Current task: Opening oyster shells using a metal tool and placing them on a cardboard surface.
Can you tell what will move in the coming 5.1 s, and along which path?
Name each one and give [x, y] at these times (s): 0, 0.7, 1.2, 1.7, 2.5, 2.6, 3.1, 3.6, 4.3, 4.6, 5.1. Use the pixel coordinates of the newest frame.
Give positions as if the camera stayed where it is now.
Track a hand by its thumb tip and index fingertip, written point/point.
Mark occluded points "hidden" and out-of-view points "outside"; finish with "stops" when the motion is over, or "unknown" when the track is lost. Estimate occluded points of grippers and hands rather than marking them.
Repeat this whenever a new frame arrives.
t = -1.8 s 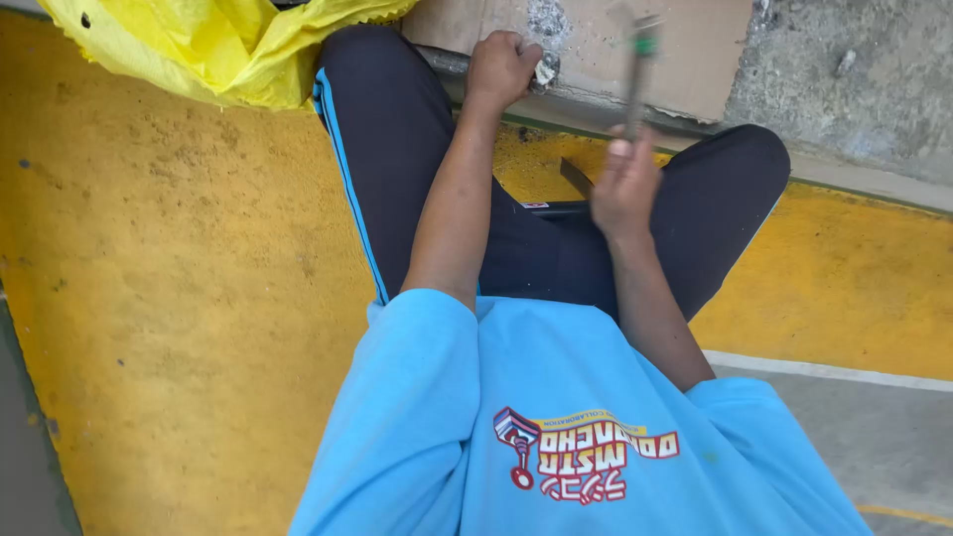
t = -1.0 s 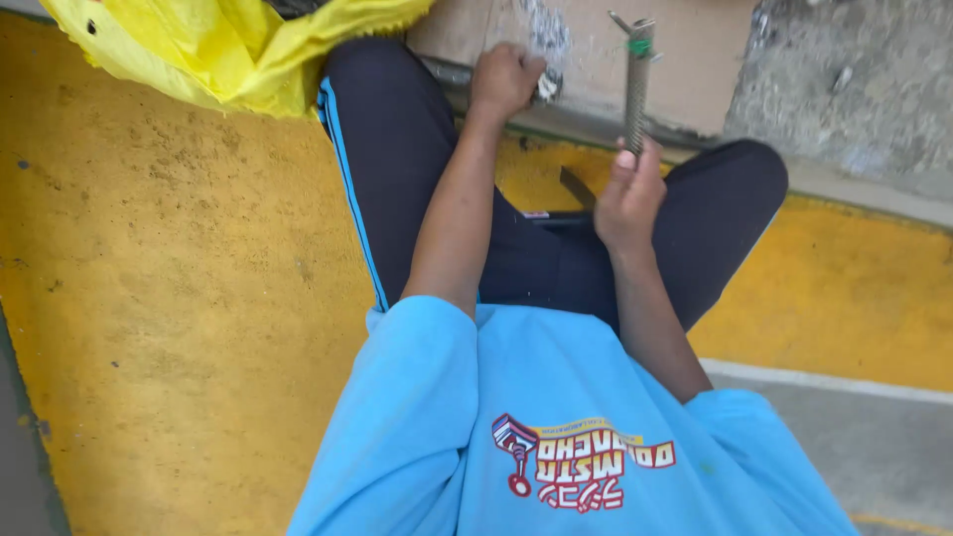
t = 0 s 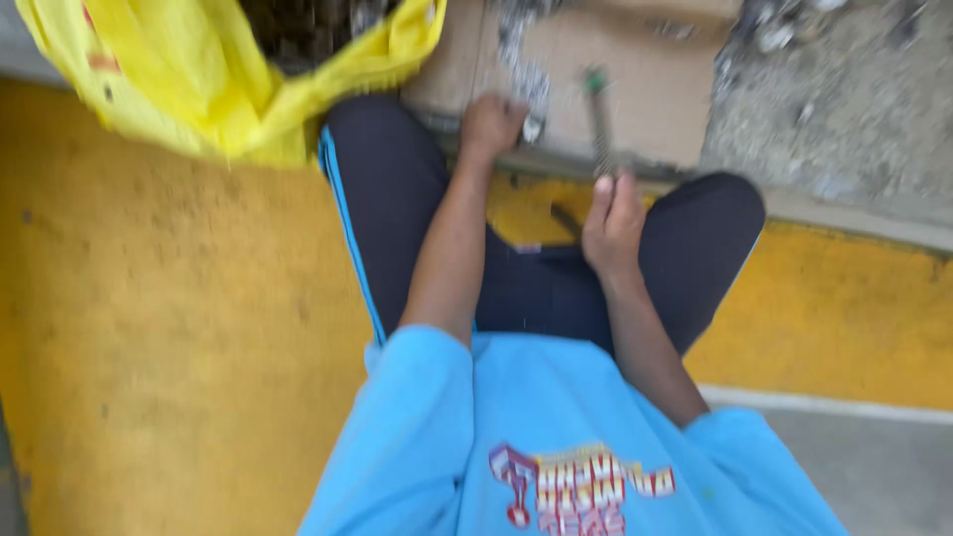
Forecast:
metal rebar pick hammer with green band: [602, 131] [572, 150] [568, 152] [603, 131] [617, 115] [623, 123] [596, 127] [576, 133] [579, 127] [583, 104] [573, 121]
gray and white oyster shell: [530, 127] [529, 127] [529, 127] [527, 123] [520, 95] [519, 91] [514, 69] [509, 90] [506, 76] stops
left hand: [526, 107]/[506, 110] [524, 104]/[509, 93] [525, 107]/[505, 106] [523, 96]/[512, 120] [461, 59]/[476, 42] [469, 41]/[478, 24] [506, 55]/[496, 64] [504, 80]/[493, 81] [497, 79]/[502, 67] [514, 102]/[504, 58] [509, 102]/[503, 67]
right hand: [590, 180]/[587, 183] [581, 175]/[585, 176] [580, 174]/[580, 171] [606, 170]/[592, 172] [626, 165]/[608, 167] [626, 164]/[604, 169] [604, 168]/[586, 174] [591, 167]/[573, 179] [588, 165]/[572, 174] [585, 146]/[577, 150] [574, 159]/[569, 163]

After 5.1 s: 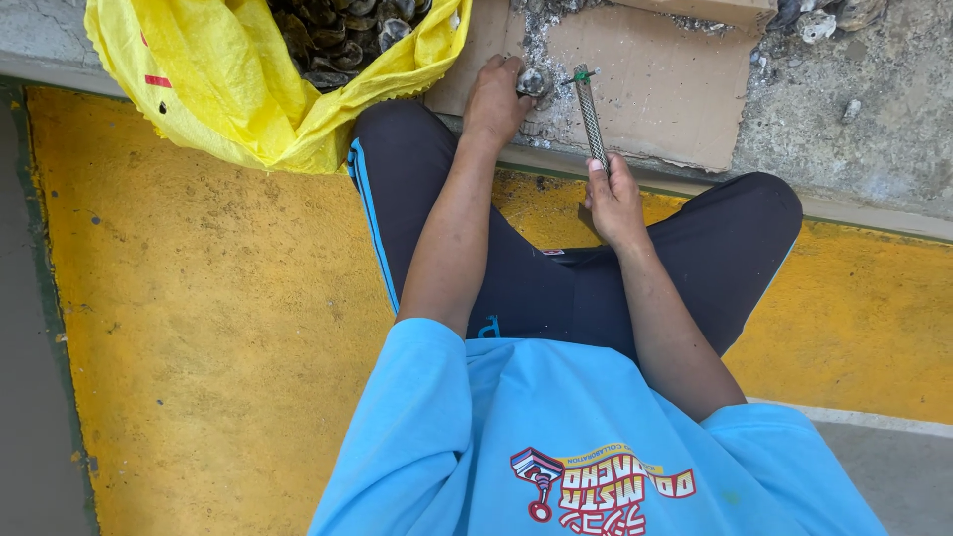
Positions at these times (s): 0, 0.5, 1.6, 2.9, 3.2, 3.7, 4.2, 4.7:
metal rebar pick hammer with green band: [591, 122] [590, 121] [581, 101] [569, 120] [584, 117] [578, 119] [585, 115] [581, 131]
gray and white oyster shell: [530, 82] [532, 87] [532, 95] [538, 113] [543, 102] [539, 101] [540, 97] [540, 110]
left hand: [527, 105]/[522, 70] [548, 114]/[527, 72] [550, 114]/[529, 84] [551, 116]/[533, 89] [552, 115]/[538, 76] [550, 116]/[532, 95] [553, 113]/[538, 80] [551, 126]/[536, 98]
right hand: [591, 159]/[588, 164] [591, 160]/[586, 165] [593, 140]/[591, 143] [604, 152]/[609, 153] [593, 138]/[601, 133] [591, 145]/[596, 140] [601, 144]/[599, 147] [603, 156]/[598, 175]

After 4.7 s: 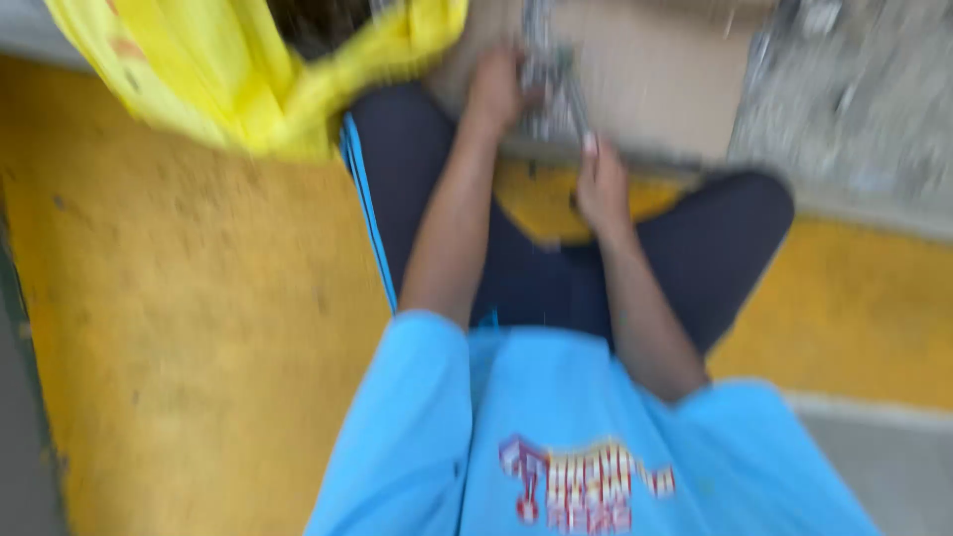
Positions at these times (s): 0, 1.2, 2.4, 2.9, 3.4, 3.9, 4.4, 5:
metal rebar pick hammer with green band: [576, 101] [583, 85] [682, 64] [641, 56] [679, 67] [646, 86] [714, 83] [870, 159]
gray and white oyster shell: [533, 77] [532, 69] [534, 69] [538, 67] [535, 68] [536, 68] [549, 70] [531, 54]
left hand: [545, 96]/[529, 64] [544, 87]/[528, 58] [545, 85]/[534, 54] [531, 94]/[525, 68] [528, 46]/[520, 41] [525, 94]/[525, 34] [553, 96]/[544, 46] [526, 51]/[520, 42]
right hand: [598, 128]/[592, 148] [597, 135]/[598, 133] [651, 144]/[625, 146] [619, 123]/[602, 126] [679, 126]/[650, 128] [661, 133]/[633, 140] [714, 129]/[716, 122] [856, 191]/[856, 186]

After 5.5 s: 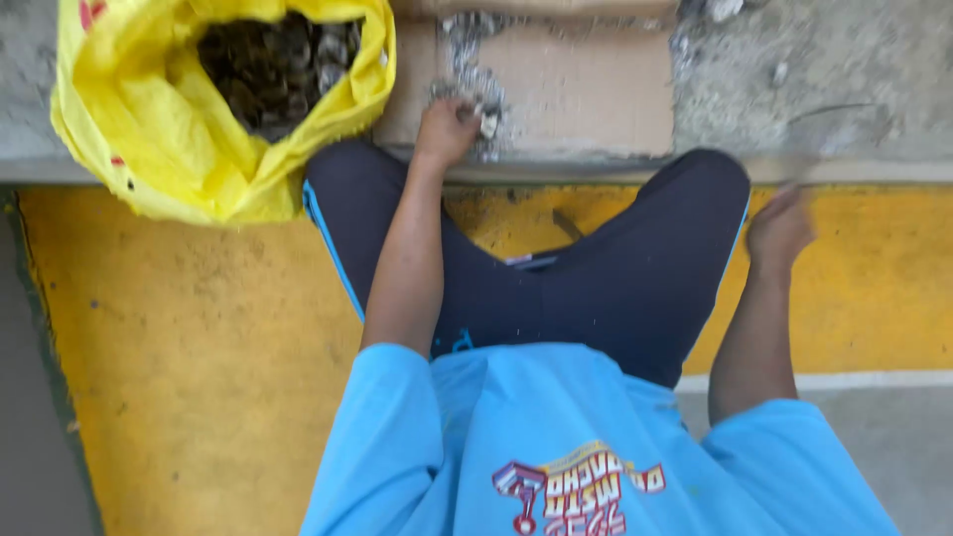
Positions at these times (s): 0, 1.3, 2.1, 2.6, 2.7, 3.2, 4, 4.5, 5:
metal rebar pick hammer with green band: [801, 152] [508, 154] [511, 128] [518, 122] [496, 160] [496, 151] [494, 146] [538, 119] [717, 116]
gray and white oyster shell: [485, 121] [475, 145] [471, 141] [479, 138] [479, 141] [478, 131] [475, 132] [470, 153] hidden
left hand: [478, 118]/[472, 107] [465, 143]/[465, 154] [460, 132]/[452, 140] [464, 130]/[458, 136] [465, 130]/[457, 137] [468, 122]/[460, 131] [459, 124]/[454, 127] [461, 140]/[455, 142] [550, 87]/[548, 56]
right hand: [793, 190]/[803, 184] [531, 176]/[539, 173] [523, 172]/[528, 165] [528, 169]/[533, 159] [521, 175]/[528, 159] [530, 175]/[535, 163] [509, 169]/[514, 156] [551, 164]/[554, 150] [711, 173]/[691, 166]

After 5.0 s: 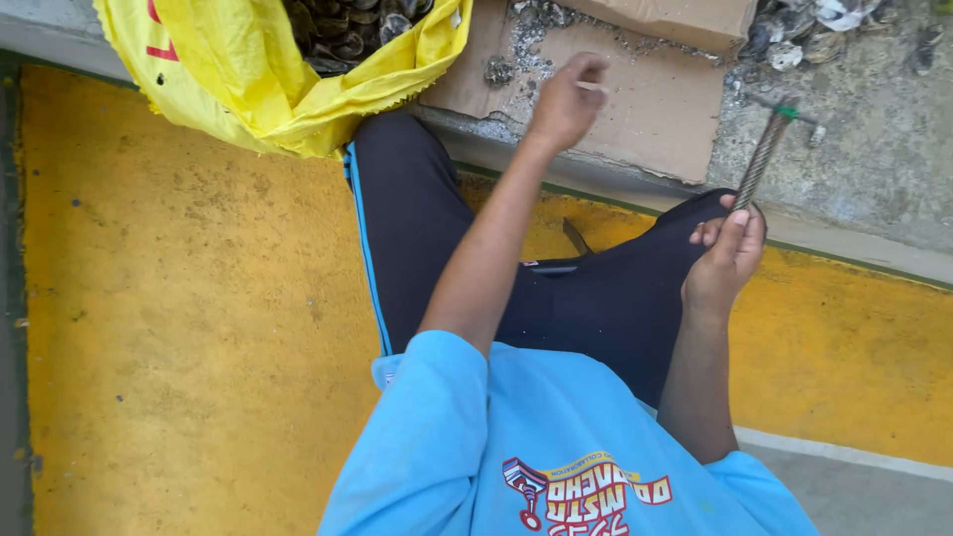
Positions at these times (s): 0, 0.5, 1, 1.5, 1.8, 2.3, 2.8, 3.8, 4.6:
metal rebar pick hammer with green band: [761, 159] [616, 162] [555, 138] [541, 138] [545, 137] [531, 154] [659, 136] hidden [822, 212]
small dark oyster shell: [499, 71] [503, 81] [493, 121] [498, 130] [505, 128] [502, 128] [531, 169] hidden hidden
left hand: [599, 97]/[604, 66] [490, 95]/[508, 71] [503, 130]/[494, 142] [498, 135]/[497, 144] [501, 134]/[502, 137] [502, 130]/[504, 135] [536, 143]/[529, 159] [341, 47]/outside [346, 26]/outside
right hand: [744, 213]/[724, 203] [627, 209]/[613, 204] [567, 176]/[574, 174] [552, 177]/[560, 171] [558, 175]/[564, 169] [553, 176]/[564, 168] [648, 192]/[640, 181] [880, 248]/[859, 256] [819, 251]/[811, 250]

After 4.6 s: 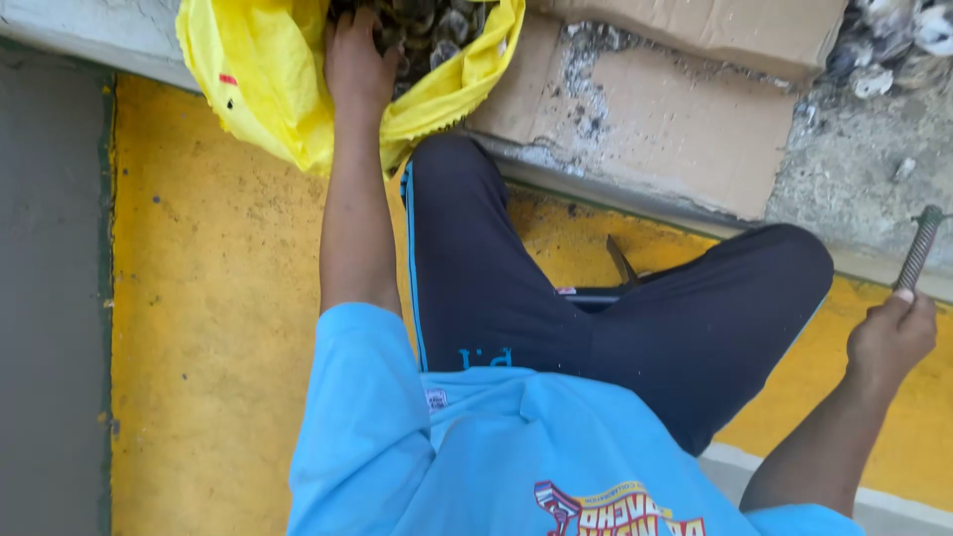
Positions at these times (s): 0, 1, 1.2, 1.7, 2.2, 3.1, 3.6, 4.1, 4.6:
metal rebar pick hammer with green band: [916, 256] [621, 194] [621, 185] [634, 194] [624, 196] [610, 191] [639, 187] [629, 176] [613, 185]
left hand: [393, 50]/[374, 26] [577, 167]/[570, 115] [566, 164]/[561, 122] [558, 177]/[568, 124] [569, 171]/[569, 131] [565, 173]/[569, 137] [556, 167]/[558, 120] [573, 180]/[570, 132] [575, 168]/[566, 127]
right hand: [908, 301]/[897, 298] [625, 236]/[615, 235] [628, 227]/[610, 231] [627, 228]/[618, 229] [621, 233]/[620, 221] [622, 222]/[631, 205] [650, 222]/[655, 210] [631, 224]/[637, 219] [615, 223]/[622, 221]

